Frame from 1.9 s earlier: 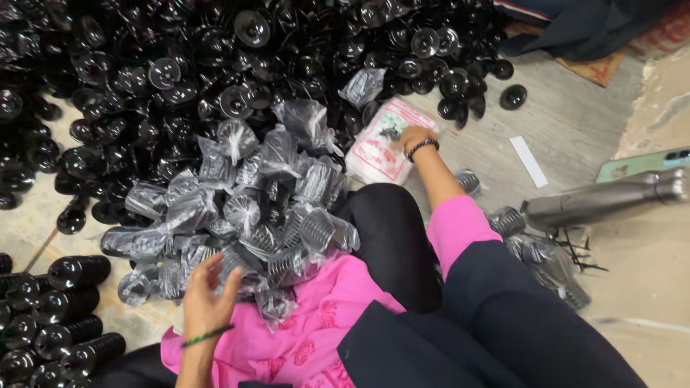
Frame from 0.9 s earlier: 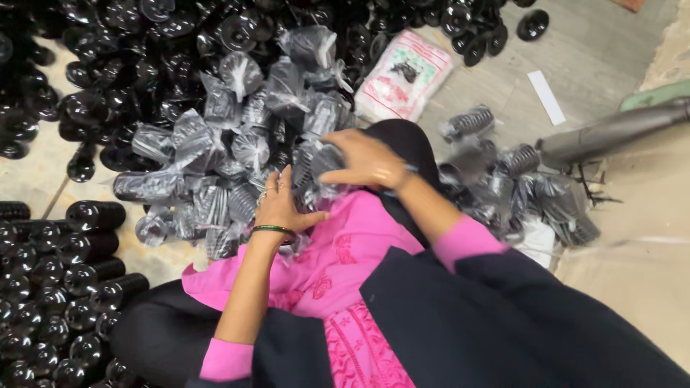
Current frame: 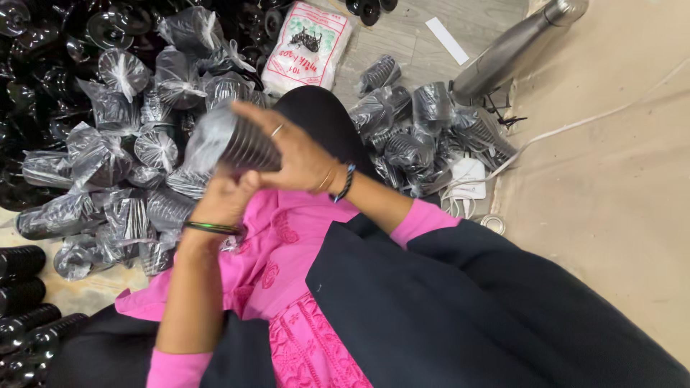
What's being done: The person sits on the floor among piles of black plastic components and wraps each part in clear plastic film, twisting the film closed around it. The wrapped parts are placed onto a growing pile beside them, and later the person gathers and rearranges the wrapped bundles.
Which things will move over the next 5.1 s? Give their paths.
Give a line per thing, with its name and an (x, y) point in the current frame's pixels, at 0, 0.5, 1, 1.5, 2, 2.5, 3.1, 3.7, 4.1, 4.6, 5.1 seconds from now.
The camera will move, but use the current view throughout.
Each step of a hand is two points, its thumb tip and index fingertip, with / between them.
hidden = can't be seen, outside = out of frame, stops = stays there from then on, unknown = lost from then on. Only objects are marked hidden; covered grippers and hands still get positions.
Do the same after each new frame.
wrapped bundle of black discs: (232, 143) (380, 85) (415, 107) hidden hidden hidden hidden hidden hidden hidden hidden
wrapped bundle of black discs: hidden (227, 145) (235, 142) (408, 146) (395, 131) (395, 131) hidden hidden hidden hidden hidden
wrapped bundle of black discs: hidden (219, 225) (230, 215) (210, 208) (394, 174) (394, 174) hidden hidden hidden hidden hidden
wrapped bundle of black discs: (170, 209) (170, 209) (170, 209) (170, 209) (170, 209) (175, 202) (416, 162) hidden hidden hidden hidden
wrapped bundle of black discs: (189, 181) (189, 181) (189, 181) (189, 181) (189, 181) (189, 173) (413, 104) (414, 101) (414, 101) (414, 101) hidden
wrapped bundle of black discs: (229, 92) (229, 92) (229, 92) (229, 92) (229, 92) (229, 92) (229, 92) (243, 101) (244, 128) (234, 145) (451, 118)
wrapped bundle of black discs: hidden hidden hidden hidden hidden hidden (217, 198) (208, 181) (222, 170) (212, 180) (433, 159)
left hand: (258, 175)/(252, 146) (239, 232)/(211, 219) (264, 215)/(218, 195) (239, 216)/(211, 193) (281, 202)/(256, 181) (196, 186)/(180, 192) (388, 194)/(380, 166) (254, 199)/(215, 173) (190, 160)/(206, 149) (176, 172)/(200, 151) (410, 143)/(419, 143)
right hand: (246, 180)/(240, 103) (361, 115)/(377, 78) (238, 171)/(218, 137) (389, 146)/(397, 105) (387, 160)/(388, 116) (181, 194)/(186, 149) (409, 124)/(417, 73) (221, 102)/(233, 75) (222, 116)/(229, 115) (233, 151)/(222, 118) (456, 122)/(437, 79)

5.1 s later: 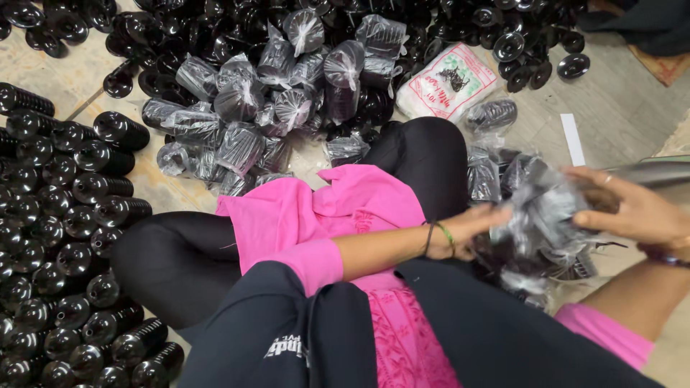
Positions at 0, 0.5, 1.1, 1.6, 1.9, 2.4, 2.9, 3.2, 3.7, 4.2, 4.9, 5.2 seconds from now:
wrapped bundle of black discs: (550, 209) (554, 188) hidden hidden hidden hidden hidden hidden hidden hidden hidden hidden
wrapped bundle of black discs: (509, 235) (530, 218) hidden hidden hidden hidden hidden hidden hidden hidden hidden hidden
tall wrapped bundle of black discs: (343, 79) (342, 69) (393, 86) (497, 234) hidden hidden hidden hidden hidden hidden hidden hidden
wrapped bundle of black discs: (346, 150) (352, 146) (328, 128) (487, 259) hidden hidden hidden hidden hidden hidden hidden hidden
wrapped bundle of black discs: (382, 36) (382, 36) (382, 36) (382, 36) (377, 37) (398, 51) (564, 240) (575, 227) hidden hidden hidden hidden
wrapped bundle of black discs: (378, 71) (378, 71) (378, 71) (378, 71) (378, 71) (366, 70) (526, 277) hidden hidden hidden hidden hidden
wrapped bundle of black discs: (292, 109) (292, 109) (292, 109) (292, 109) (292, 109) (292, 109) (292, 109) (292, 109) (292, 109) (292, 109) (292, 109) (277, 113)
left hand: (506, 212)/(505, 214) (344, 152)/(356, 132) (340, 150)/(306, 109) (462, 222)/(460, 178) (366, 141)/(350, 124) (393, 91)/(360, 74) (468, 285)/(480, 257) (314, 199)/(310, 183) (248, 201)/(238, 191) (246, 192)/(239, 184) (286, 258)/(288, 245) (248, 195)/(204, 166)
right hand: (565, 217)/(559, 170) (325, 92)/(350, 29) (378, 93)/(420, 45) (484, 180)/(507, 137) (366, 47)/(386, 13) (383, 74)/(398, 36) (563, 220)/(591, 191) (393, 55)/(400, 52) (406, 70)/(413, 77) outside (405, 142)/(409, 116) (301, 131)/(277, 76)

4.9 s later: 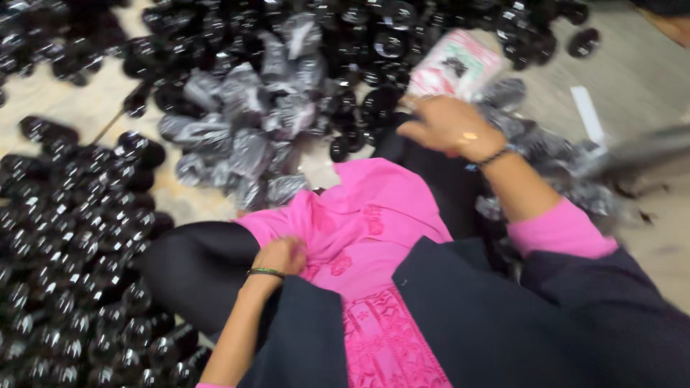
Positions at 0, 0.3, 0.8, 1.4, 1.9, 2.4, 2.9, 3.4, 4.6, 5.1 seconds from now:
wrapped bundle of black discs: (293, 114) (285, 117) (527, 173) (524, 184) hidden hidden hidden hidden hidden hidden
wrapped bundle of black discs: (250, 153) (250, 153) (271, 139) (580, 251) (592, 198) hidden hidden hidden hidden hidden
wrapped bundle of black discs: hidden hidden hidden (257, 185) (261, 172) (285, 192) (289, 158) (507, 174) (527, 166) (527, 166)
wrapped bundle of black discs: hidden hidden (313, 123) (313, 123) (295, 110) (309, 136) (315, 152) (574, 159) (574, 186) (574, 186)
wrapped bundle of black discs: hidden hidden hidden (286, 151) (286, 151) (286, 151) (286, 151) (286, 151) (307, 142) (583, 229)
wrapped bundle of black discs: (286, 189) (286, 189) (286, 189) (286, 189) (286, 189) (286, 189) (286, 189) (286, 189) (330, 179) (535, 243)
left hand: (304, 259)/(305, 245) (263, 200)/(219, 175) (294, 159)/(260, 135) (275, 203)/(241, 189) (307, 202)/(274, 158) (302, 180)/(273, 184) (271, 136)/(299, 139) (497, 165)/(517, 164) (322, 157)/(313, 141) (537, 261)/(533, 215)
right hand: (411, 133)/(413, 107) (308, 132)/(280, 81) (509, 193)/(528, 142) (507, 212)/(518, 157) (306, 145)/(281, 101) (299, 162)/(298, 121) (295, 147)/(295, 137) (569, 189)/(563, 126) (299, 157)/(304, 125) (592, 204)/(625, 158)

